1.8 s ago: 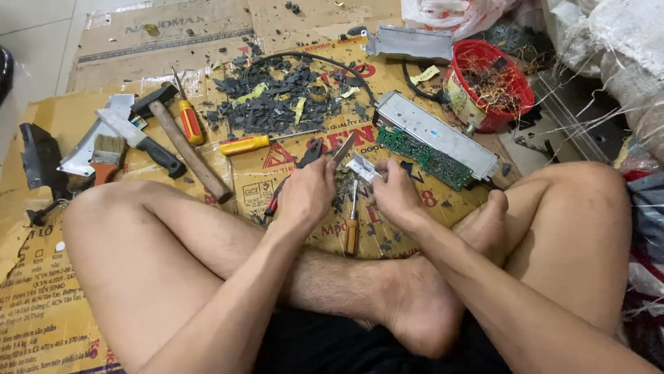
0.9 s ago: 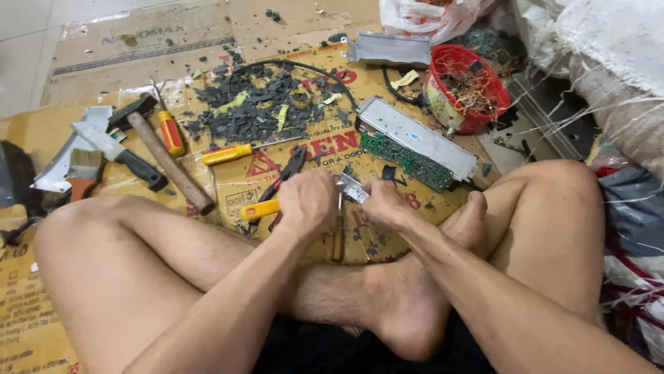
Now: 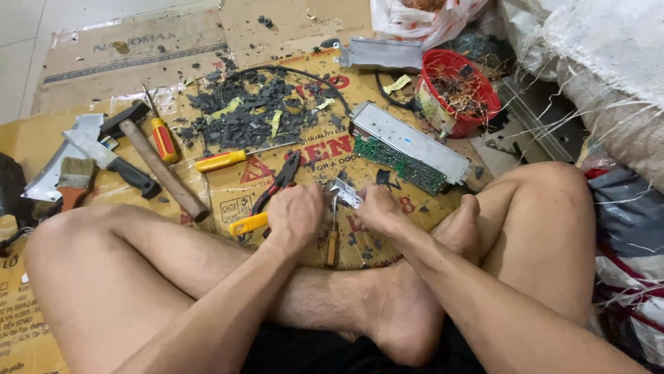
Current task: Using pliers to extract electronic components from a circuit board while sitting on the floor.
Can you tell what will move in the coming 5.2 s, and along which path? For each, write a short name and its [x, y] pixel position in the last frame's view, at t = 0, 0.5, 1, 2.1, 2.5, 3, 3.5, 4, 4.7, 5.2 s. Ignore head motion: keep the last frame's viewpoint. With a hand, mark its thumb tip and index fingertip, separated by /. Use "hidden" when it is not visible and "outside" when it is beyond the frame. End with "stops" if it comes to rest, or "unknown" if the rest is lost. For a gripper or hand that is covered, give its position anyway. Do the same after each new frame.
yellow-handled knife: [280, 213] [284, 211] [283, 217] [279, 214] [284, 214] [299, 212] [287, 220] [291, 221] [279, 212] [286, 217]
left hand: [308, 197]/[309, 207] [316, 203]/[318, 214] [317, 206]/[318, 214] [307, 200]/[307, 209] [325, 197]/[317, 210] [332, 195]/[334, 209] [325, 206]/[322, 219] [330, 210]/[328, 218] [321, 185]/[314, 199] [334, 199]/[327, 203]
right hand: [359, 215]/[355, 206] [358, 214]/[356, 204] [357, 213]/[354, 207] [357, 212]/[356, 204] [359, 211]/[356, 205] [359, 209]/[354, 208] [366, 205]/[361, 199] [363, 211]/[353, 209] [355, 196]/[350, 210] [352, 204]/[349, 214]

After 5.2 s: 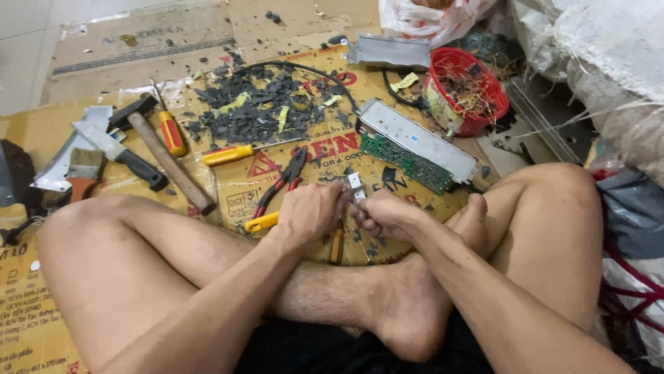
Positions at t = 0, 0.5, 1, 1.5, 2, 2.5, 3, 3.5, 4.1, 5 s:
yellow-handled knife: [293, 213] [291, 214] [299, 195] [280, 198] stops
small silver metal plate: [357, 187] [440, 74] [468, 65] stops
green circuit board: [406, 163] [406, 163] [406, 163] [406, 163] [401, 156] [372, 198] stops
small amber-handled screwdriver: [338, 233] [338, 233] [338, 233] [344, 224] [327, 193] hidden hidden hidden hidden hidden
left hand: [342, 196]/[334, 200] [335, 196]/[328, 200] [317, 190]/[315, 189] [358, 241]/[333, 222] [332, 194]/[330, 200] [322, 207]/[323, 204] [326, 219]/[332, 218] [331, 222]/[336, 221] [327, 217]/[329, 217] [334, 212]/[336, 215]
right hand: [359, 201]/[356, 212] [434, 101]/[429, 109] [410, 137]/[407, 138] [387, 164]/[395, 146] [395, 150]/[398, 144] [354, 200]/[359, 176] stops

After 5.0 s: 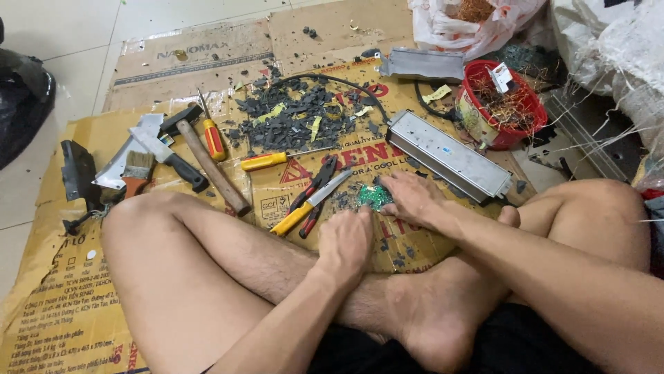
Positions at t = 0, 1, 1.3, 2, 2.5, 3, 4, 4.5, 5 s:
green circuit board: [403, 209] [406, 205] [401, 204] [404, 212] [400, 211] [404, 213] [409, 217] [406, 219] [406, 222]
left hand: [362, 218]/[363, 221] [360, 211]/[365, 209] [364, 226]/[361, 224] [356, 218]/[358, 212] [363, 207]/[365, 206] [362, 204]/[363, 207] [364, 214]/[370, 204] [363, 215]/[373, 214] [358, 209]/[360, 210]

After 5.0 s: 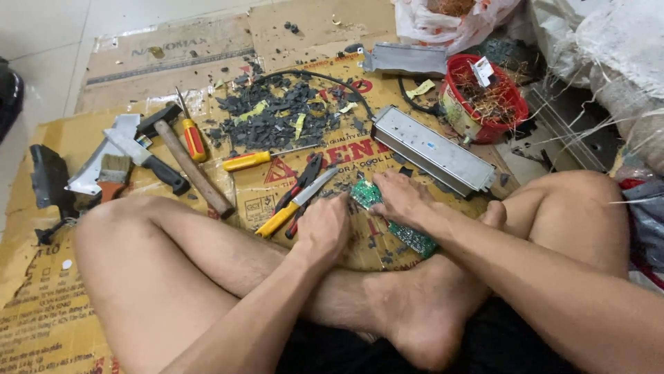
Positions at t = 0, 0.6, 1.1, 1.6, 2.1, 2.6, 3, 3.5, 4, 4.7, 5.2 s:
left hand: [344, 206]/[346, 206] [351, 213]/[360, 210] [350, 212]/[354, 218] [354, 213]/[365, 211] [372, 219]/[384, 216] [374, 216]/[379, 215] [366, 219]/[376, 216] [369, 216]/[369, 208] [354, 201]/[355, 210] [367, 221]/[368, 210] [365, 222]/[371, 211]
right hand: [371, 208]/[378, 189] [371, 204]/[380, 185] [371, 207]/[379, 184] [379, 208]/[383, 182] [388, 212]/[389, 190] [391, 210]/[392, 188] [386, 222]/[388, 194] [388, 217]/[389, 192] [389, 218]/[390, 188] [379, 210]/[388, 195] [378, 211]/[387, 195]

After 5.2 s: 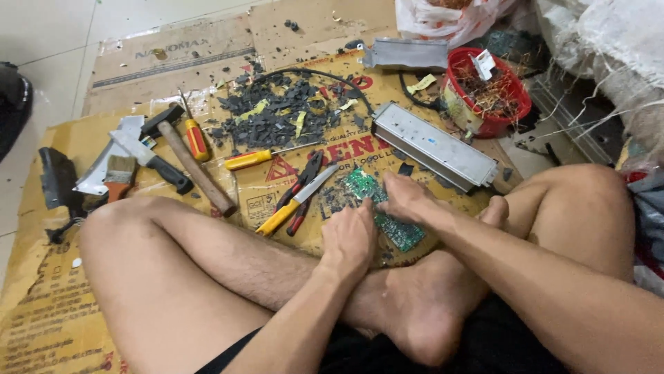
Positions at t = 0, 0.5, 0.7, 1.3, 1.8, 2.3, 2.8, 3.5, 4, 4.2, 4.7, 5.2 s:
green circuit board: [383, 210] [385, 207] [383, 207] [371, 211] stops
left hand: [365, 220]/[371, 208] [368, 216]/[370, 201] [366, 211]/[372, 202] [362, 213]/[361, 209] [364, 220]/[357, 201] [358, 209]/[363, 201] [371, 203]/[371, 204] [366, 199]/[376, 204] [355, 214]/[364, 210] [322, 204]/[324, 198] [344, 222]/[355, 217] [355, 221]/[361, 218]
right hand: [378, 208]/[388, 192] [381, 206]/[391, 192] [381, 208]/[391, 195] [365, 211]/[378, 206] [367, 218]/[383, 210] [365, 213]/[382, 211] [379, 197]/[379, 206] [375, 210]/[377, 222] [369, 212]/[377, 212] [376, 204]/[390, 197] [357, 232]/[386, 207] [356, 224]/[394, 206]

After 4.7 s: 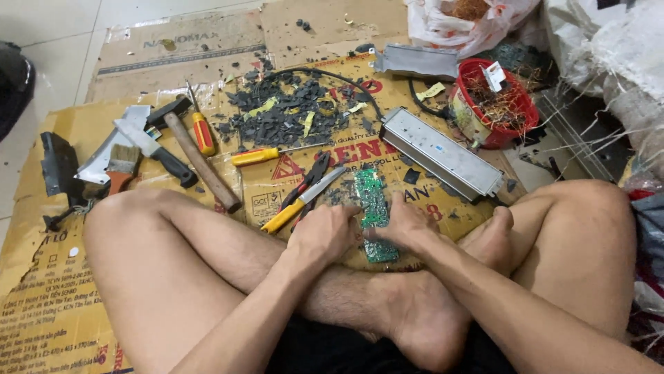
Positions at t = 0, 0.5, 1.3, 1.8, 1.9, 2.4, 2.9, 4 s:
left hand: [351, 222]/[361, 218] [362, 222]/[367, 220] [363, 217]/[365, 223] [361, 224]/[369, 222] [362, 223]/[372, 219] [366, 221]/[376, 223] [365, 217]/[372, 217] [347, 215]/[352, 217]
right hand: [362, 233]/[392, 209] [362, 225]/[400, 209] [380, 230]/[395, 217] [398, 214]/[397, 209] [397, 213]/[395, 208] [388, 224]/[401, 208] [392, 216]/[397, 213] [355, 236]/[394, 206]

